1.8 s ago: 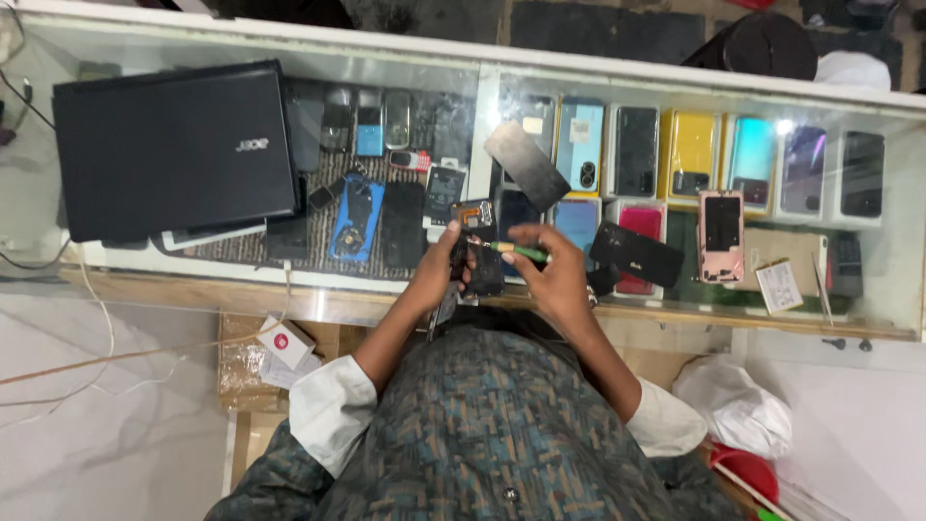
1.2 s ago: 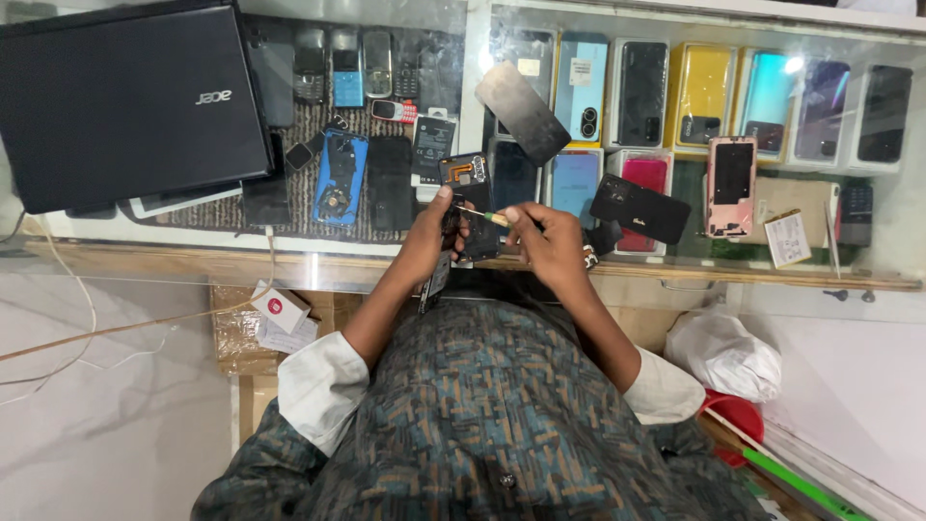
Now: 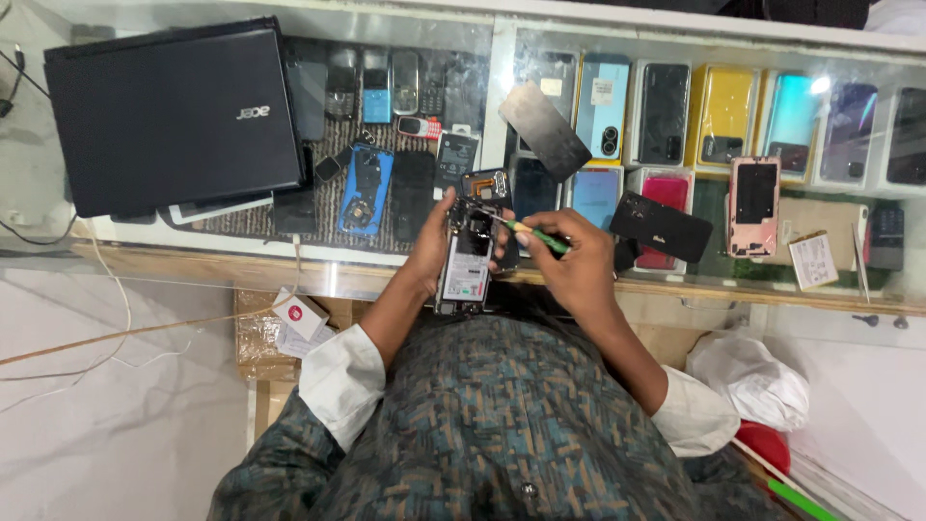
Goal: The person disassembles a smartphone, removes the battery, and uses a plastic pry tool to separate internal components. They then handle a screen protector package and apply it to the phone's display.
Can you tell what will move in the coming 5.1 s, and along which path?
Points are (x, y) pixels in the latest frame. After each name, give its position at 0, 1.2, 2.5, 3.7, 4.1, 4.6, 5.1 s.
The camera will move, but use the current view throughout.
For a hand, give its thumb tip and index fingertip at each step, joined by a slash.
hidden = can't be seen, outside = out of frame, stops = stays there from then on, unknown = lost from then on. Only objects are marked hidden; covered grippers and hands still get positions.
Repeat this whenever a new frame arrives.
green and yellow screwdriver: (531, 233) (508, 218) (511, 224) (547, 226) (537, 218) stops
black and silver motherboard cover: (475, 224) (469, 221) (469, 232) (458, 211) (462, 211) (472, 214) (540, 175)
left hand: (451, 178)/(516, 211) (459, 184)/(496, 209) (460, 189)/(497, 226) (428, 173)/(493, 202) (428, 182)/(499, 201) (445, 186)/(497, 203) (430, 185)/(508, 202)
right hand: (523, 234)/(530, 222) (518, 215)/(516, 213) (524, 219)/(520, 219) (552, 234)/(554, 217) (526, 220)/(529, 201) (487, 236)/(490, 225) (560, 155)/(556, 146)

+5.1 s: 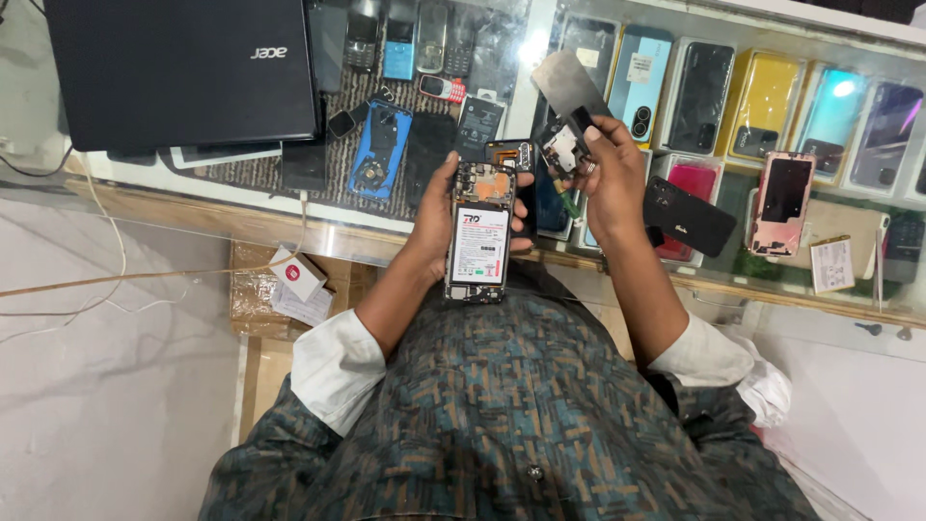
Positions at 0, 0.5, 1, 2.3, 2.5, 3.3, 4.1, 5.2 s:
opened smartphone with white battery: (480, 233) (488, 230) (512, 245) stops
left hand: (451, 150)/(529, 177) (434, 148)/(527, 153) (478, 173)/(553, 167) (470, 167)/(540, 175) (474, 169)/(533, 181) (484, 176)/(539, 171) (500, 183)/(549, 172) (485, 181)/(547, 178)
right hand: (588, 132)/(585, 122) (578, 156)/(595, 141) (541, 218)/(546, 206) (519, 228)/(534, 217) (506, 233)/(516, 218) (502, 240)/(504, 223) (511, 243)/(521, 228) (518, 238)/(515, 224)

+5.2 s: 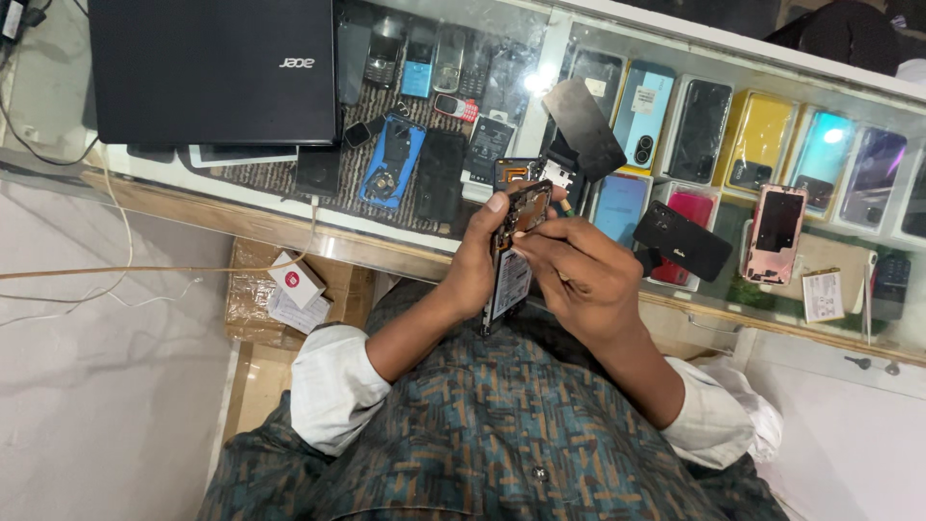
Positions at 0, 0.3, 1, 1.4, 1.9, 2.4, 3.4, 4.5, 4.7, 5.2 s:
opened smartphone with white battery: (514, 259) (512, 260) (516, 268) (515, 263) (519, 263) (520, 255) (516, 259) (513, 264) (507, 262) (489, 252)
left hand: (496, 193)/(553, 194) (498, 197)/(552, 196) (514, 205)/(561, 216) (503, 197)/(556, 198) (520, 198)/(560, 197) (520, 189)/(568, 192) (484, 189)/(556, 192) (495, 196)/(552, 198) (473, 184)/(548, 196) (427, 178)/(511, 177)
right hand: (524, 248)/(522, 234) (519, 254)/(521, 242) (532, 257)/(540, 243) (522, 253)/(528, 237) (532, 246)/(543, 233) (532, 244)/(537, 230) (544, 239)/(554, 227) (539, 245)/(547, 232) (534, 248)/(547, 238) (526, 302)/(533, 292)

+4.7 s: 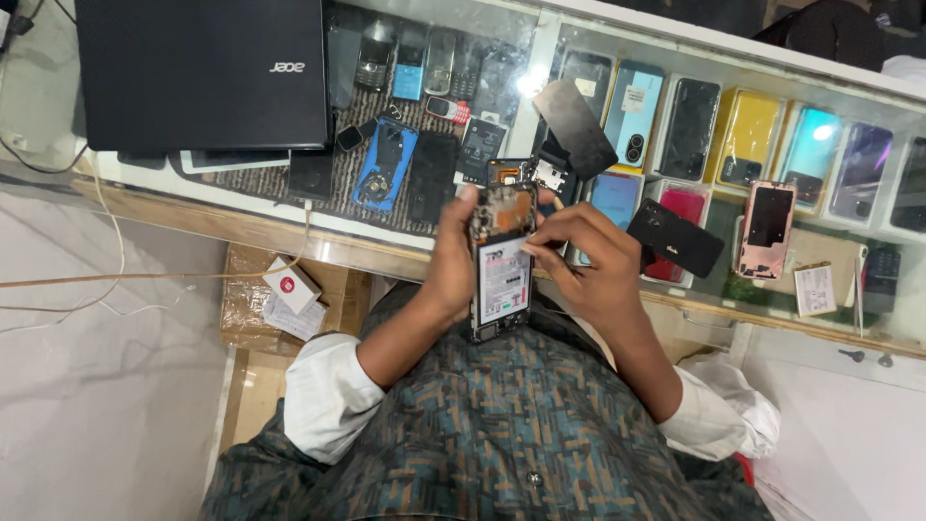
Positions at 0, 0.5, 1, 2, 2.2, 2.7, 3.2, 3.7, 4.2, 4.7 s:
opened smartphone with white battery: (502, 262) (483, 253) (487, 272) (540, 335) (552, 378) (536, 338) (542, 316) (634, 283) (700, 236) (658, 212)
thin silver pry tool: (858, 297) (858, 297) (858, 297) (858, 297) (858, 297) (858, 297) (858, 297) (891, 313) outside (832, 324)
left hand: (467, 185)/(541, 195) (421, 180)/(504, 177) (445, 195)/(512, 209) (520, 246)/(594, 280) (540, 311)/(614, 370) (498, 268)/(595, 317) (502, 248)/(603, 285) (581, 232)/(674, 230) (641, 180)/(754, 180) (591, 165)/(706, 154)
right hand: (528, 248)/(541, 237) (521, 301)/(528, 291) (511, 335)/(492, 318) (566, 383)/(577, 378) (647, 415)/(649, 417) (591, 407)/(602, 408) (667, 368)/(680, 362) (854, 273)/(859, 275) outside (778, 315)/(778, 309)

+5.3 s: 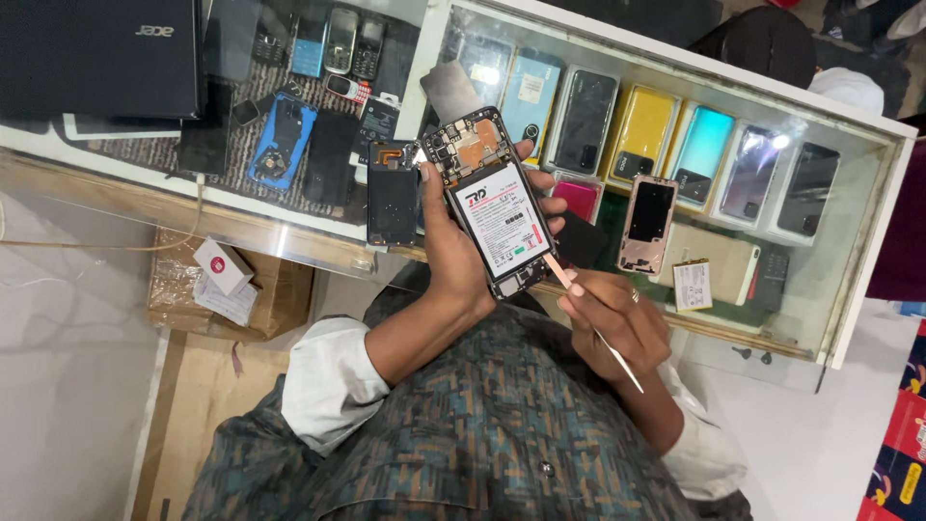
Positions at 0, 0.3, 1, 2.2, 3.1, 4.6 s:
opened smartphone with white battery: (491, 204) (497, 215) (506, 220) (527, 232) (516, 240) (549, 282)
thin silver pry tool: (595, 323) (616, 319) (616, 339) (615, 387) (598, 410) (731, 281)
left hand: (421, 166)/(528, 146) (429, 177)/(527, 158) (442, 184)/(534, 170) (459, 183)/(571, 177) (452, 199)/(528, 189) (400, 305)/(531, 201)
right hand: (562, 289)/(574, 283) (578, 300)/(588, 292) (568, 288)/(584, 289) (556, 348)/(567, 335) (543, 331)/(556, 330) (665, 256)/(667, 245)

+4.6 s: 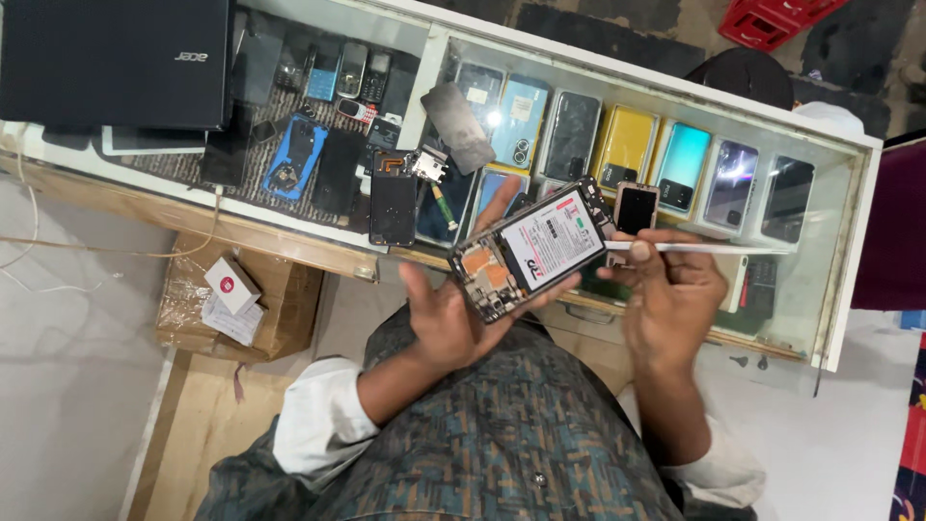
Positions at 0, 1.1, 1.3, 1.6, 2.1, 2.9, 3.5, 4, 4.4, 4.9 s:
opened smartphone with white battery: (531, 250) (549, 310) (547, 309) (540, 309) (536, 310) (524, 303) (518, 307) (516, 302) (516, 298) (514, 294)
thin silver pry tool: (697, 247) (659, 230) (659, 225) (633, 265) (663, 257) (645, 336) (632, 357) (629, 352) (628, 302) (608, 339)
left hand: (393, 264)/(515, 184) (583, 315)/(560, 240) (580, 317)/(556, 240) (577, 317)/(554, 239) (576, 324)/(543, 242) (564, 306)/(523, 232) (555, 306)/(514, 236) (550, 302)/(507, 232) (550, 305)/(508, 234) (546, 261)/(531, 235)
right hand: (644, 241)/(646, 232) (606, 275)/(625, 270) (604, 271)/(617, 264) (602, 284)/(621, 285) (607, 280)/(623, 274) (605, 308)/(610, 297) (596, 319)/(597, 309) (588, 313)/(590, 306) (590, 293)/(594, 286) (560, 296)/(563, 293)

